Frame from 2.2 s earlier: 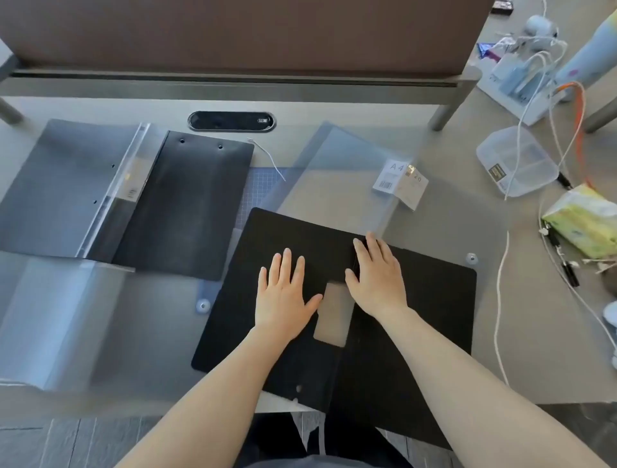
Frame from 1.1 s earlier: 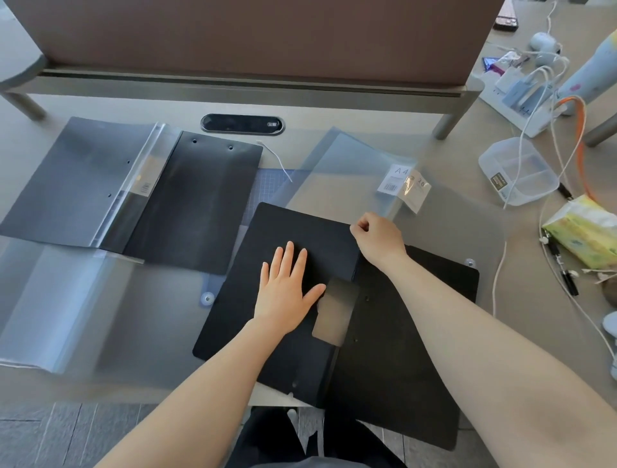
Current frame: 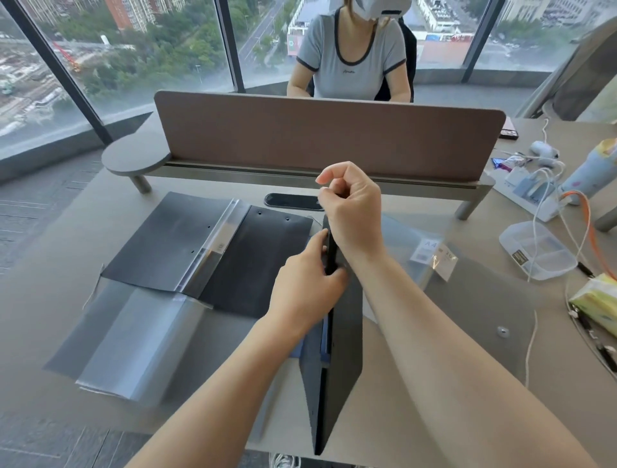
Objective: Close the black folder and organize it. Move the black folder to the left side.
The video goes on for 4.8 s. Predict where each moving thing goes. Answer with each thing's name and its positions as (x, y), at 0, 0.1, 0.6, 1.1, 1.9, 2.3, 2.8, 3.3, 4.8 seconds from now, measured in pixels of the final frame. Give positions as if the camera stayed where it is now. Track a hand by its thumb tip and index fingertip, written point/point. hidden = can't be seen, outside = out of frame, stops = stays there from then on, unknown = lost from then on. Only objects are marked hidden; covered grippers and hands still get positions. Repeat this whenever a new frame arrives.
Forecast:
plain black folder: (333, 338) (317, 331) (284, 287) (303, 339) (326, 366) (318, 338) stops
black folder with gray spine label: (212, 253) (212, 253) (212, 253) (212, 253) (212, 253) (212, 253) (212, 253) (212, 253) (189, 245)
left hand: (342, 265)/(340, 242) (319, 254)/(319, 255) (254, 233)/(258, 225) (262, 282)/(265, 280) (289, 312)/(273, 299) (262, 295)/(254, 288) (242, 273)/(222, 253) (234, 271)/(204, 255) (197, 257)/(159, 243)
right hand: (328, 196)/(320, 188) (304, 190)/(299, 185) (320, 215)/(334, 190) (349, 292)/(354, 287) (367, 315)/(379, 316) (341, 277)/(342, 278) (288, 249)/(291, 227) (254, 227)/(260, 210) (194, 173)/(197, 179)

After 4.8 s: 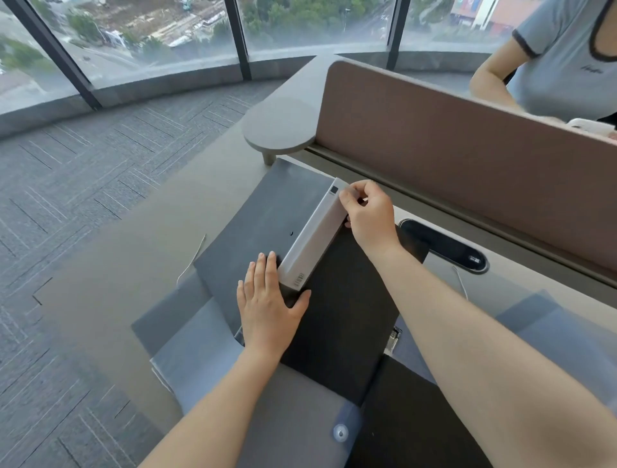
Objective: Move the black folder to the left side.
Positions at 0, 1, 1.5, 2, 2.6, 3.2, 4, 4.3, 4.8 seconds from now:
black folder with gray spine label: (304, 275) (328, 276) (392, 323) (424, 450) outside outside outside outside outside
left hand: (306, 289)/(271, 255) (283, 280)/(274, 292) (327, 292)/(327, 301) (375, 392)/(370, 381) (374, 455)/(366, 444) (377, 461)/(366, 445) outside/(397, 431) (398, 442)/(392, 408) (323, 405)/(297, 360)
right hand: (344, 188)/(344, 195) (392, 199)/(415, 153) (494, 329)/(510, 307) (513, 455)/(512, 453) outside outside outside outside/(528, 466) (375, 400)/(383, 357)

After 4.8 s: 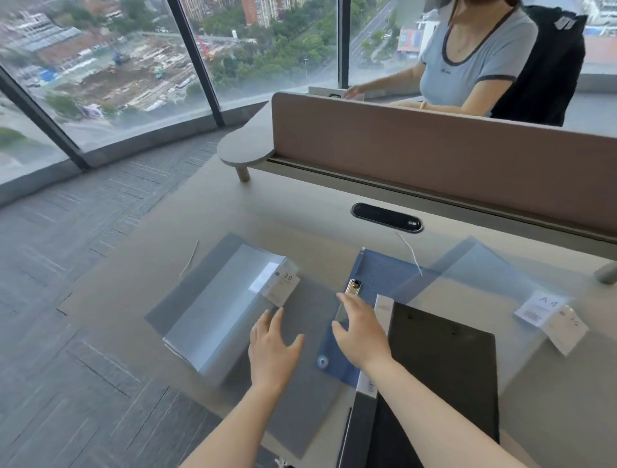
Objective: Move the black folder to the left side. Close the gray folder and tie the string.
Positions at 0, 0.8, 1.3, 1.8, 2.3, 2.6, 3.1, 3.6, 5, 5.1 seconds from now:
translucent gray string-tie folder: (246, 328) (248, 331) (241, 319) (235, 290) (243, 230) (260, 252) (267, 312) (261, 336) stops
left hand: (300, 333)/(278, 307) (259, 320)/(240, 294) (251, 306)/(231, 282) (239, 260)/(225, 238) (204, 209)/(199, 215) (199, 209)/(197, 205) (218, 265)/(218, 264) (218, 297)/(212, 292) (271, 331)/(268, 296) (271, 330)/(268, 295)
right hand: (336, 318)/(339, 290) (285, 284)/(299, 262) (276, 259)/(278, 255) (242, 218)/(240, 220) (267, 190)/(279, 165) (294, 214)/(293, 210) (297, 296)/(292, 299) (293, 324)/(300, 326) (271, 307)/(272, 315) (273, 313)/(275, 320)

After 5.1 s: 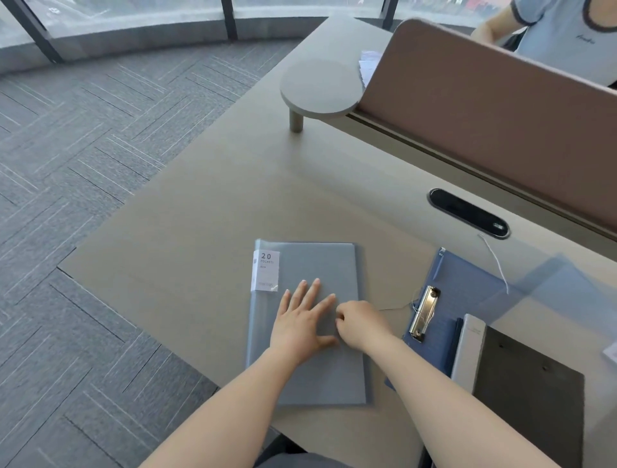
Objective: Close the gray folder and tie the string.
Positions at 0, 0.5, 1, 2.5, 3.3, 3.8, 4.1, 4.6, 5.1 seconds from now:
black folder with gray spine label: (521, 396) (521, 396) (521, 396) (521, 396) (521, 396) outside outside (503, 435) (393, 355)
translucent gray string-tie folder: (307, 323) (306, 322) (309, 324) (437, 360) (476, 427) (469, 426) (459, 419) (414, 361) (323, 308)
left hand: (337, 334)/(332, 290) (337, 337)/(333, 292) (311, 316)/(305, 280) (410, 325)/(404, 323) (474, 397)/(455, 380) (474, 396)/(465, 399) (477, 391)/(464, 392) (426, 334)/(417, 335) (322, 275)/(316, 279)
right hand: (342, 316)/(340, 322) (370, 304)/(369, 313) (364, 292)/(364, 291) (526, 369)/(518, 381) (570, 449)/(573, 460) (571, 457)/(572, 465) (560, 454)/outside (513, 392)/(524, 407) (404, 329)/(410, 331)

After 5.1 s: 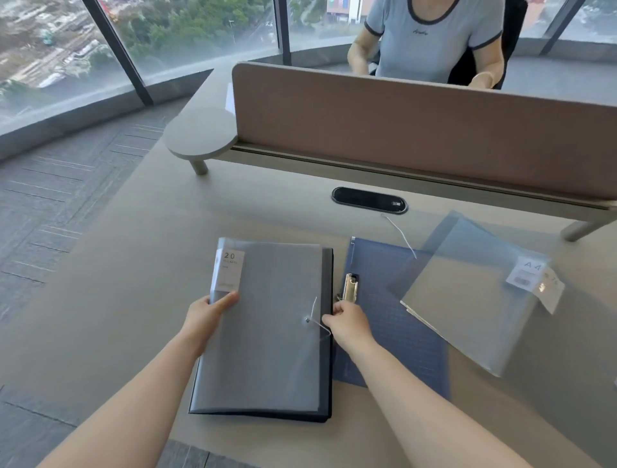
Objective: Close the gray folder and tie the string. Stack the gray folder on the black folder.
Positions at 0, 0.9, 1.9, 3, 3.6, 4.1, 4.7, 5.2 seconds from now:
black folder with gray spine label: (327, 347) (296, 343) (383, 336) stops
translucent gray string-tie folder: (265, 326) (250, 323) (231, 313) stops
translucent gray string-tie folder: (516, 318) (516, 318) (516, 318) (513, 320) (522, 308) (534, 310) (484, 264) (414, 301)
left hand: (239, 296)/(237, 301) (227, 285)/(206, 276) (460, 322)/(456, 305) (510, 342)/(499, 301) (530, 326)/(506, 280) (539, 298)/(533, 276) (476, 236)/(456, 254) (377, 247)/(381, 244)
right hand: (327, 319)/(330, 320) (311, 319)/(308, 321) (507, 338)/(505, 318) (545, 271)/(549, 257) (568, 246)/(569, 238) (572, 247)/(583, 234) (533, 240)/(555, 220) (475, 294)/(477, 297)

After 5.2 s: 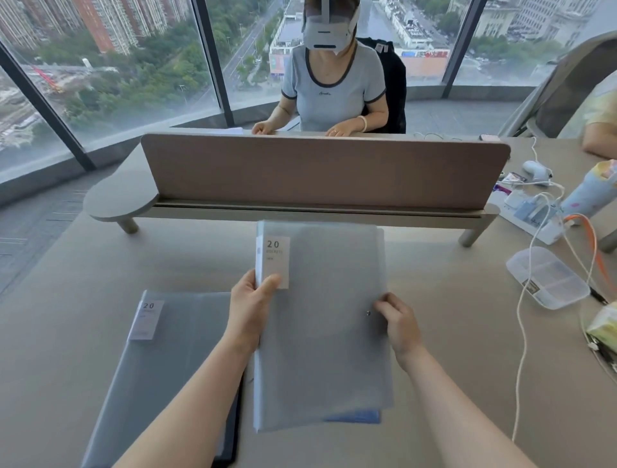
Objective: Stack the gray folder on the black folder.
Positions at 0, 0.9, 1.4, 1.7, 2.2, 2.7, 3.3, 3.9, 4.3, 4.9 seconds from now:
translucent gray string-tie folder: (323, 323) (318, 382) (320, 382) (320, 381) (319, 381) (319, 381) (319, 379) (319, 383) (318, 381) (261, 359)
left hand: (279, 279)/(283, 276) (285, 366)/(274, 332) (343, 403)/(340, 356) (343, 403)/(341, 356) (342, 405)/(342, 357) (343, 404)/(340, 356) (342, 406)/(340, 358) (290, 380)/(265, 344) (280, 368)/(268, 359) (215, 349)/(210, 339)
right hand: (376, 308)/(374, 310) (365, 364)/(374, 375) (393, 394)/(395, 401) (380, 369)/(377, 382) (346, 365)/(347, 380) (377, 391)/(372, 402) (360, 357)/(361, 370) (386, 367)/(379, 368) (381, 373)/(377, 372) (321, 344)/(320, 350)

